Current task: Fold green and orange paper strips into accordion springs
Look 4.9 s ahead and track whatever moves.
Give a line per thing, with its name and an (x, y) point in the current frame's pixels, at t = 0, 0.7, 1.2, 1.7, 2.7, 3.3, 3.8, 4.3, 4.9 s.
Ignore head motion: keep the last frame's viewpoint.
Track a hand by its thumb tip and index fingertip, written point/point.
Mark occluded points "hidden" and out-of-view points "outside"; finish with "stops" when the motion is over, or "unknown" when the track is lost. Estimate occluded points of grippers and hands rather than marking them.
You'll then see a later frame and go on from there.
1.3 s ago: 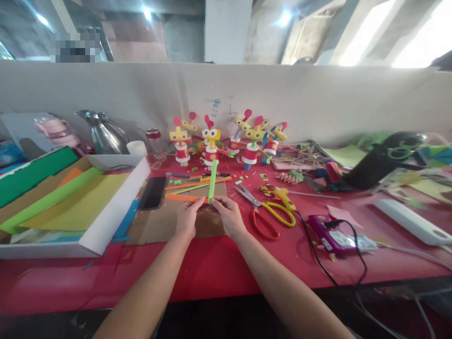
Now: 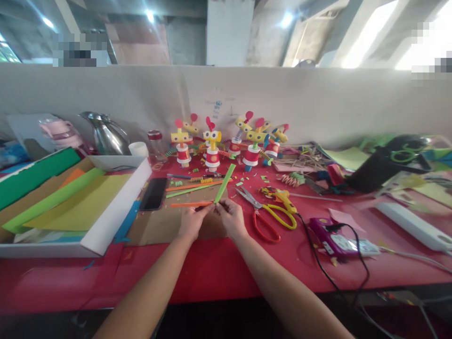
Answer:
joined green and orange paper strips: (216, 202) (216, 200) (214, 199) (215, 199) (214, 198) (215, 200) (212, 201) (212, 198) (207, 201)

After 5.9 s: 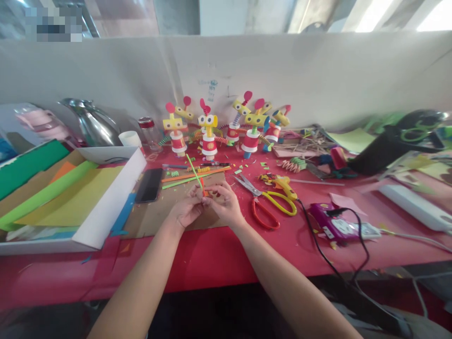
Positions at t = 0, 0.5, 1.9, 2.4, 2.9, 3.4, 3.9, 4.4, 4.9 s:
right hand: (203, 198)/(203, 189) (205, 196)/(205, 190) (210, 190)/(208, 188) (211, 190)/(211, 189) (212, 190)/(210, 190) (209, 193)/(207, 186) (210, 190)/(208, 190) (209, 192)/(208, 190) (204, 198)/(205, 186)

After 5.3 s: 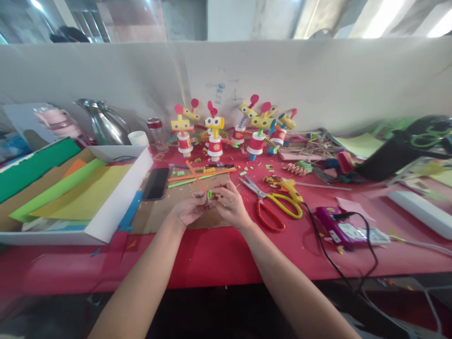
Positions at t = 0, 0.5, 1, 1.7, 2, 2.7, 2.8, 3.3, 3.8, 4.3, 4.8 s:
joined green and orange paper strips: (208, 194) (209, 195) (211, 189) (205, 189) (204, 185) (207, 195) (207, 193) (212, 189) stops
left hand: (210, 200)/(208, 196) (211, 199)/(209, 188) (211, 190)/(207, 185) (208, 188)/(205, 187) (205, 189)/(201, 185) (210, 200)/(207, 181) (210, 196)/(205, 183) (212, 191)/(211, 184) (211, 190)/(212, 185) stops
right hand: (209, 201)/(208, 193) (211, 199)/(208, 195) (213, 192)/(210, 191) (241, 177)/(240, 180) (222, 187)/(221, 182) (206, 201)/(205, 190) (207, 199)/(208, 186) (213, 192)/(214, 188) stops

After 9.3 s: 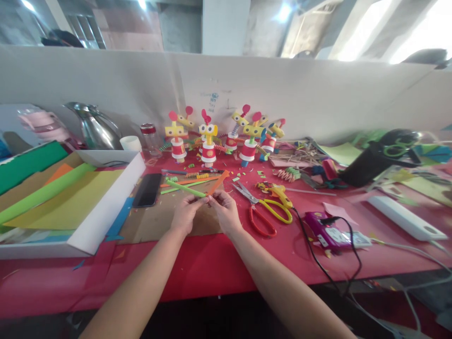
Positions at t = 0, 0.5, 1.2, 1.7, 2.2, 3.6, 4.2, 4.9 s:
joined green and orange paper strips: (208, 196) (203, 195) (196, 193) (202, 200) (203, 203) (206, 197) stops
left hand: (209, 199)/(207, 197) (207, 197)/(207, 194) (199, 193)/(197, 194) (203, 203)/(200, 196) (204, 205)/(199, 196) (205, 197)/(205, 198) (208, 199)/(207, 200) (210, 199)/(209, 199)
right hand: (209, 197)/(209, 197) (207, 198)/(206, 194) (231, 185)/(227, 184) (201, 206)/(201, 196) (201, 207)/(202, 202) (208, 196)/(207, 197) stops

